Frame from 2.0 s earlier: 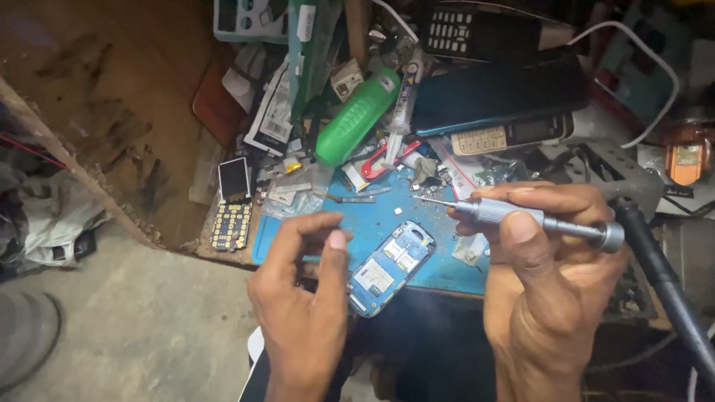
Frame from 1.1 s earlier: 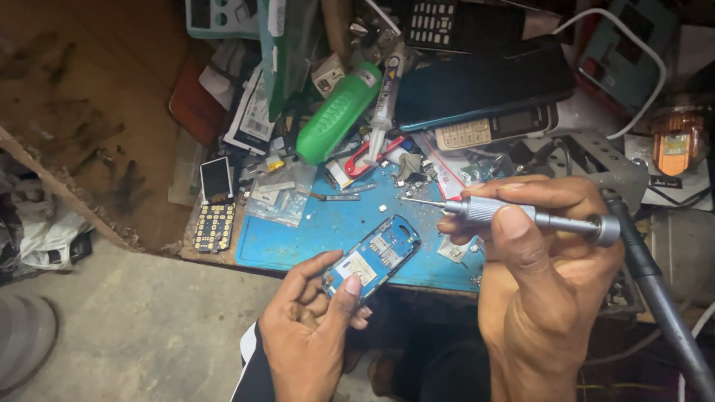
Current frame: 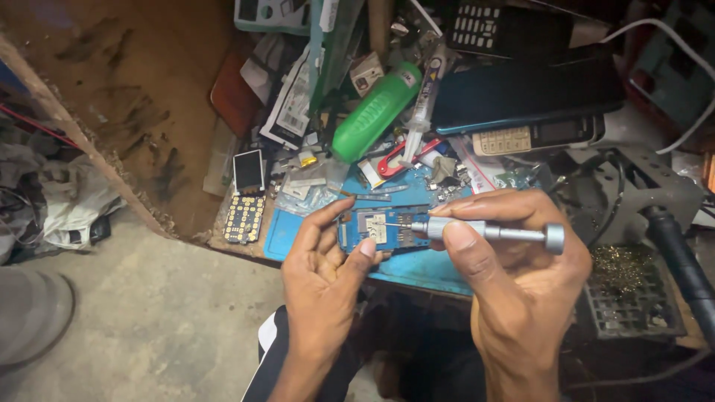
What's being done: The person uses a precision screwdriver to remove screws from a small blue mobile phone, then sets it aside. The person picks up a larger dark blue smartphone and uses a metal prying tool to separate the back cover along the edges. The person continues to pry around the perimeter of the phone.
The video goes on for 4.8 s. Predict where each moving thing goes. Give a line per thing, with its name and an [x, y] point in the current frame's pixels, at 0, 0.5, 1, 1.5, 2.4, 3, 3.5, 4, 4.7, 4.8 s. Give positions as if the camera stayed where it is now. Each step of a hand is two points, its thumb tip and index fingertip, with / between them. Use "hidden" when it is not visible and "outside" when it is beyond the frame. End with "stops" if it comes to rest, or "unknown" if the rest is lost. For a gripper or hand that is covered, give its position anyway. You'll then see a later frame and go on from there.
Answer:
small blue opened mobile phone: [389, 229] [394, 231] [395, 230] [378, 241] [380, 243] [379, 242] [380, 243] [374, 239] [363, 243] [363, 244]
silver precision screwdriver: [480, 231] [466, 227] [454, 225] [521, 222] [515, 221] [517, 222] [523, 224] [423, 240] [407, 239] [407, 239]
left hand: [370, 243]/[349, 201] [377, 246]/[356, 204] [379, 247]/[361, 208] [362, 256]/[341, 217] stops
right hand: [455, 227]/[466, 220] [442, 221]/[456, 212] [430, 222]/[441, 213] [496, 207]/[508, 206] [485, 210]/[497, 205] [491, 211]/[500, 206] [494, 214]/[505, 211] [387, 244]/[397, 226] [377, 241]/[385, 226] [378, 240]/[386, 225]

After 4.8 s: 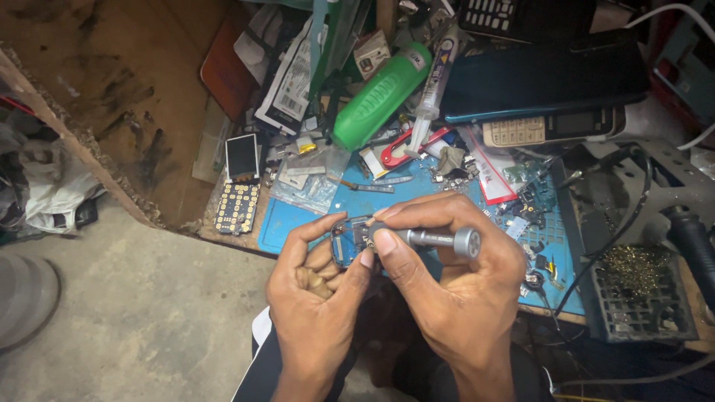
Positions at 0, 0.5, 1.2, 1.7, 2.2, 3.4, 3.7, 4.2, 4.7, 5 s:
small blue opened mobile phone: [364, 239] [360, 239] [355, 239] [353, 246] [355, 241] [416, 254] [433, 253] stops
silver precision screwdriver: [416, 238] [413, 241] [404, 245] [407, 232] [407, 239] [509, 213] [516, 213] [455, 217] [581, 224] [585, 221]
left hand: [367, 255]/[342, 215] [368, 254]/[342, 216] [368, 256]/[344, 219] [373, 257]/[347, 219] [371, 259]/[346, 222] [392, 272]/[363, 228] [398, 277]/[367, 220] [375, 250]/[366, 231] [385, 180]/[381, 166] [386, 209]/[386, 182]
right hand: [383, 238]/[393, 222] [379, 243]/[390, 224] [361, 244]/[392, 227] [368, 236]/[384, 214] [359, 236]/[386, 228] [492, 195]/[494, 197] [502, 192]/[502, 196] [438, 211]/[436, 209] [561, 197]/[558, 205] [564, 198]/[565, 201]

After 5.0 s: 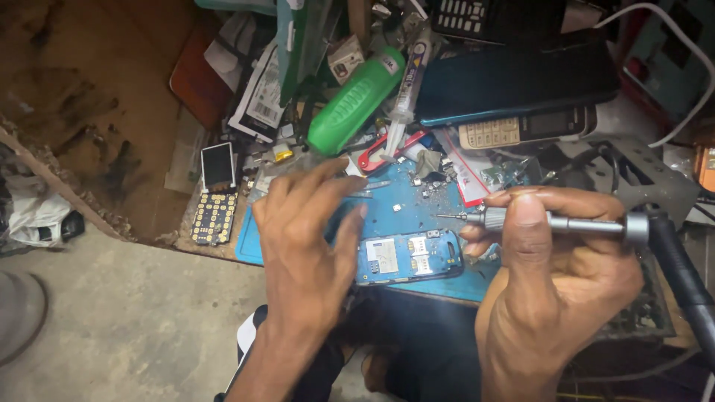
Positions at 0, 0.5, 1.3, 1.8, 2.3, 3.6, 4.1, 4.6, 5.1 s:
small blue opened mobile phone: [404, 258] [405, 257] [364, 209] [330, 192] [313, 188] [387, 244] [381, 252] stops
silver precision screwdriver: [547, 223] [554, 222] [516, 211] [454, 252] [422, 257] [509, 253] [485, 246] [460, 252] [480, 217]
left hand: [358, 215]/[355, 187] [391, 265]/[372, 230] [337, 230]/[313, 203] [312, 213]/[284, 187] [297, 209]/[271, 189] [371, 247]/[366, 224] [387, 239]/[378, 214] [386, 232]/[379, 229] [350, 214]/[336, 212]
right hand: [526, 201]/[529, 203] [531, 195]/[532, 203] [482, 194]/[481, 178] [404, 231]/[403, 213] [380, 246]/[391, 230] [445, 230]/[449, 232] [432, 228]/[426, 231] [404, 238]/[398, 236] [440, 220]/[432, 190]

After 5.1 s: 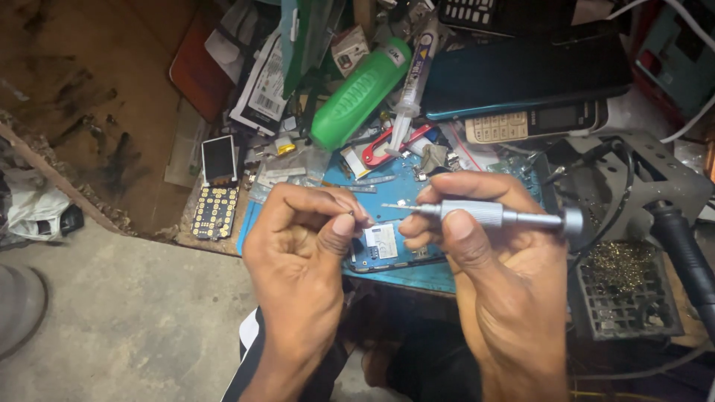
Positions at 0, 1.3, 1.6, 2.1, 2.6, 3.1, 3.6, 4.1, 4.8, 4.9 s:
silver precision screwdriver: [492, 214] [458, 236] [460, 238] [454, 244] [456, 238] [463, 239] [472, 234] [457, 236] stops
left hand: [356, 210]/[342, 207] [347, 214]/[336, 184] [346, 215]/[335, 185] [344, 214]/[334, 186] [352, 216]/[345, 184] [362, 221]/[354, 208] [344, 212]/[340, 193] [346, 210]/[336, 186] stops
right hand: [451, 217]/[442, 186] [408, 231]/[423, 218] [408, 233]/[421, 215] [399, 237]/[415, 222] [403, 230]/[418, 216] [406, 232]/[421, 220] [417, 231]/[432, 217] [406, 235]/[419, 220] [400, 233]/[416, 212] [400, 234]/[412, 213]

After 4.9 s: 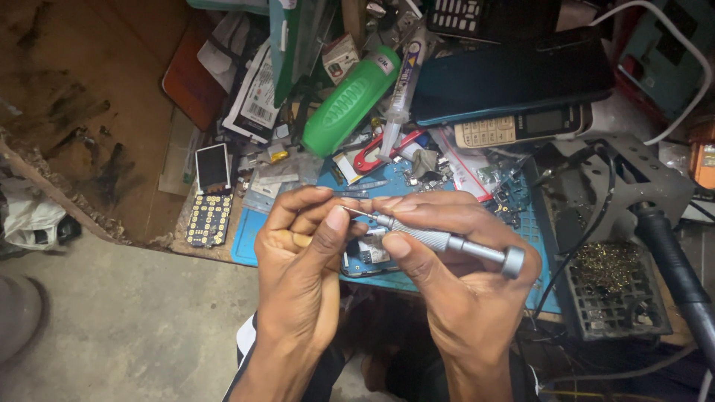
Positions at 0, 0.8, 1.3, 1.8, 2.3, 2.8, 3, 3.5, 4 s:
small blue opened mobile phone: [378, 252] [378, 252] [378, 252] [406, 251] [380, 256] [374, 267] [369, 268] [365, 273] [372, 271]
silver precision screwdriver: [439, 239] [451, 233] [520, 231] [524, 233] [509, 241] [491, 242] [474, 239] [493, 234] [526, 240]
left hand: [337, 217]/[327, 193] [340, 215]/[328, 186] [359, 260]/[334, 216] [365, 264]/[343, 220] [335, 217]/[340, 181] [329, 208]/[341, 184] [335, 211]/[341, 183] [374, 237]/[354, 187] [378, 243]/[366, 199]
right hand: [389, 238]/[400, 217] [408, 235]/[423, 222] [481, 232]/[491, 215] [482, 235]/[499, 209] [470, 239]/[482, 216] [454, 244]/[467, 218] [440, 240]/[449, 213] [467, 230]/[470, 207] [491, 229]/[496, 222]

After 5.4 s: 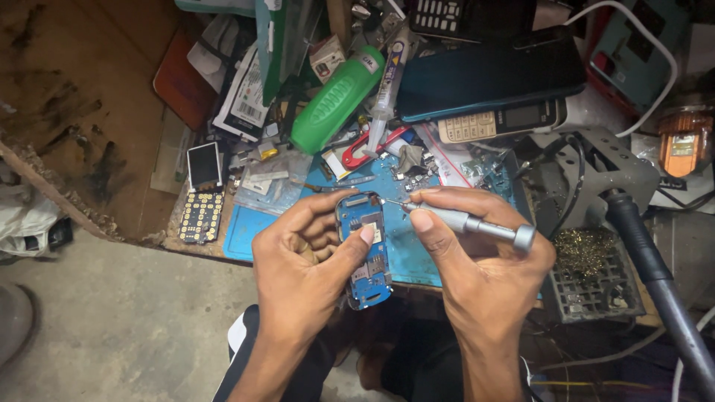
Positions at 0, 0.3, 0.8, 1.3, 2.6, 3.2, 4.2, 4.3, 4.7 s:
small blue opened mobile phone: [364, 250] [365, 250] [365, 250] [365, 251] [365, 253] [365, 253] [356, 246] [350, 241] [335, 234]
silver precision screwdriver: [460, 221] [460, 221] [461, 222] [460, 224] [459, 228] [459, 227] [484, 224] [486, 223] [487, 231]
left hand: [369, 232]/[357, 194] [369, 232]/[357, 193] [372, 234]/[359, 195] [372, 235]/[359, 195] [373, 235]/[360, 196] [371, 236]/[359, 196] [357, 228]/[343, 187] [351, 225]/[334, 188] [331, 216]/[294, 175]
right hand: [415, 213]/[429, 197] [414, 213]/[428, 196] [416, 213]/[429, 198] [414, 216]/[427, 198] [409, 219]/[422, 199] [408, 219]/[421, 198] [437, 207]/[450, 193] [441, 206]/[454, 195] [443, 212]/[453, 201]

